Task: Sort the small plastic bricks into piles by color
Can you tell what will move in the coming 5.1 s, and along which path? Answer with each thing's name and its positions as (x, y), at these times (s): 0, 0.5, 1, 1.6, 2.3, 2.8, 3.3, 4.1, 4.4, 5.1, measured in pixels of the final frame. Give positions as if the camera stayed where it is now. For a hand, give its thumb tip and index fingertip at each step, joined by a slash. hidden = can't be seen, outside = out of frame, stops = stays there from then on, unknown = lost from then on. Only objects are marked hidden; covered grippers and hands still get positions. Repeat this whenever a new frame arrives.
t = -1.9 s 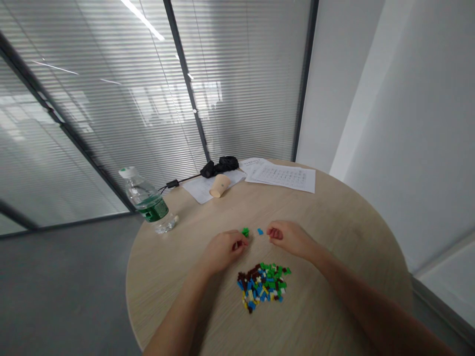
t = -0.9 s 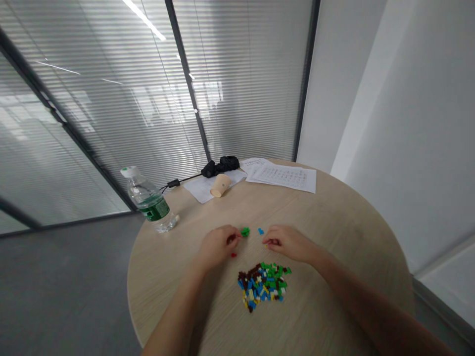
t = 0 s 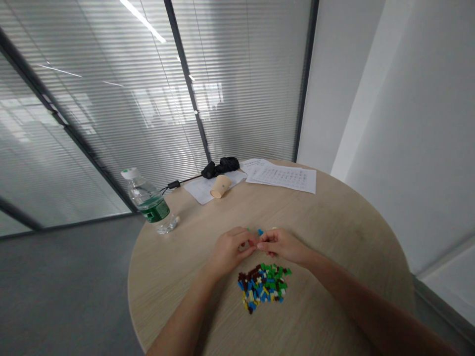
small yellow brick: hidden hidden hidden hidden hidden hidden (264, 277) (252, 249) stops
left hand: (257, 246)/(255, 249) (246, 246)/(250, 247) (223, 248)/(226, 251) (225, 251)/(229, 254) (247, 252)/(249, 256) (249, 251)/(250, 255) (243, 243)/(247, 244) (250, 246)/(252, 249) (252, 249)/(254, 251) (250, 249)/(255, 254)
right hand: (256, 247)/(259, 251) (257, 245)/(255, 248) (264, 239)/(261, 240) (264, 242)/(260, 244) (268, 280)/(263, 277) (268, 299)/(262, 291) (263, 286)/(265, 279) (262, 242)/(261, 245) (263, 243)/(261, 246) (270, 259)/(263, 262)

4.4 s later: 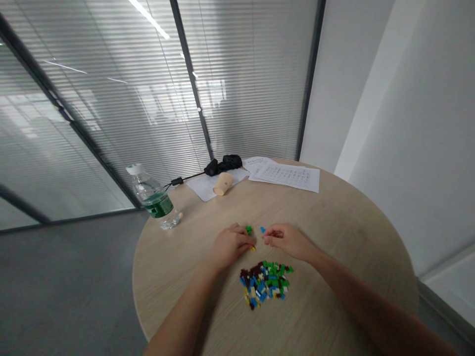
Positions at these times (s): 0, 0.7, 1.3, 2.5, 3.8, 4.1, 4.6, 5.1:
small blue brick: hidden hidden hidden (264, 267) (264, 229) stops
right hand: (264, 240)/(262, 243) (271, 257)/(265, 259) (266, 272)/(262, 272) (271, 270)/(264, 271) (267, 226)/(264, 227) (267, 226)/(264, 230) (266, 232)/(263, 230) (264, 230)/(261, 229)

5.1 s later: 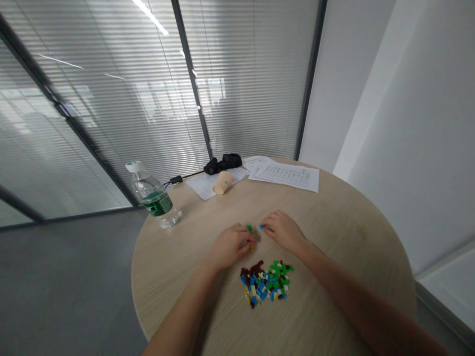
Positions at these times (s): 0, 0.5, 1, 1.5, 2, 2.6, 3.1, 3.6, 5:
small green brick: hidden hidden (271, 264) (263, 242) (244, 228) stops
small brown brick: (261, 262) (261, 262) (261, 262) (261, 262) (261, 262) (261, 262) (261, 263) (260, 257) (226, 232)
left hand: (251, 244)/(256, 247) (253, 248)/(255, 250) (254, 247)/(258, 247) (263, 244)/(263, 243) (243, 223)/(243, 225) (240, 226)/(243, 227) (242, 229)/(246, 229) (245, 230)/(248, 230) (223, 231)/(224, 233)
right hand: (264, 229)/(261, 228) (278, 258)/(272, 261) (277, 265)/(272, 267) (262, 246)/(265, 236) (265, 231)/(264, 226) (266, 234)/(263, 231) (266, 261)/(261, 263) (263, 258)/(260, 259) (265, 242)/(263, 243)

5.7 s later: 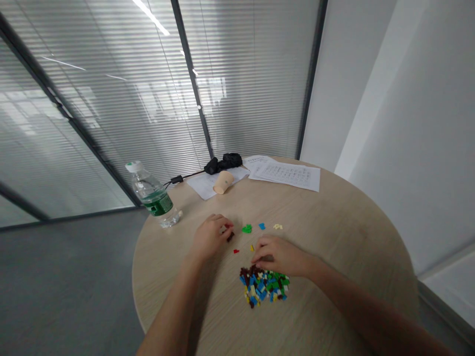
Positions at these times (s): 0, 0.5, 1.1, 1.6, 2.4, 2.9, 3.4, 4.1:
small green brick: hidden (269, 267) (269, 267) (266, 267) (261, 241) (244, 228) stops
left hand: (231, 228)/(232, 230) (243, 238)/(247, 240) (245, 240)/(249, 242) (245, 240)/(250, 242) (263, 243)/(261, 244) (241, 227)/(241, 227) (244, 228)/(244, 228) (245, 229)/(248, 229)
right hand: (257, 266)/(252, 266) (277, 268)/(270, 269) (276, 269)/(268, 269) (271, 270)/(268, 270) (259, 245)/(263, 237) (267, 227)/(267, 225) (267, 231)/(265, 230) (260, 261)/(253, 263)

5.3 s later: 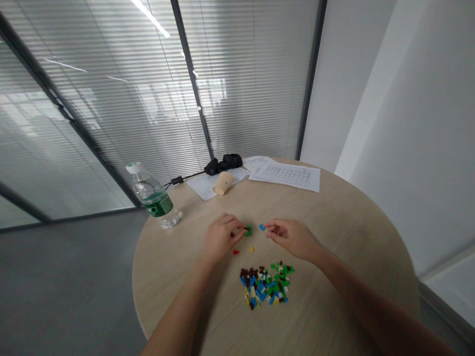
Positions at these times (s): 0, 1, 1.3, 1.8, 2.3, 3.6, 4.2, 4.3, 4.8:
small brown brick: (246, 229) (225, 232) hidden hidden hidden hidden hidden hidden hidden
small brown brick: (261, 268) (261, 268) (261, 268) (263, 264) (259, 244) (225, 231) (226, 231) (227, 231) hidden
left hand: (246, 231)/(246, 231) (223, 231)/(224, 233) (224, 229)/(224, 232) (245, 233)/(246, 235) (257, 244)/(258, 243) (223, 228)/(224, 232) (224, 229)/(224, 233) (224, 228)/(224, 232) (229, 226)/(228, 230)
right hand: (267, 235)/(261, 230) (268, 254)/(262, 257) (266, 267)/(256, 271) (265, 266)/(263, 267) (263, 246)/(262, 246) (264, 242)/(259, 243) (263, 244)/(259, 246) (264, 245)/(260, 247) (249, 276)/(240, 281)

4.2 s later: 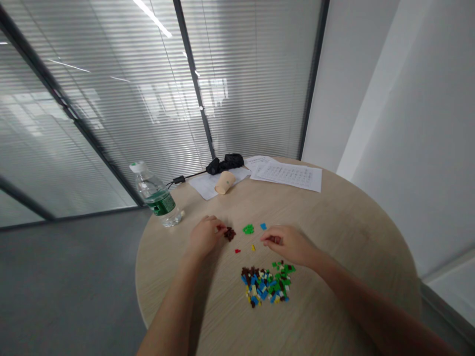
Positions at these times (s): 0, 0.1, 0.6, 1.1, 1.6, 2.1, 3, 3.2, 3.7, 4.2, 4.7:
long brown brick: hidden hidden hidden (249, 273) (258, 239) (257, 240) (226, 230) (226, 231) (227, 231) hidden hidden
left hand: (226, 228)/(226, 232) (226, 227)/(225, 231) (230, 225)/(229, 229) (234, 224)/(234, 229) (254, 245)/(257, 239) (256, 242)/(257, 242) (222, 228)/(225, 230) (223, 229)/(224, 231) (225, 226)/(225, 230) (243, 234)/(247, 235) (246, 236)/(250, 238)
right hand: (264, 243)/(260, 245) (265, 244)/(261, 246) (250, 274)/(241, 280) (250, 276)/(248, 280) (259, 238)/(260, 241) (258, 239)/(260, 241) (263, 235)/(262, 235) (263, 238)/(262, 237) (263, 241)/(259, 243) (256, 265)/(249, 271) (258, 261)/(256, 266)

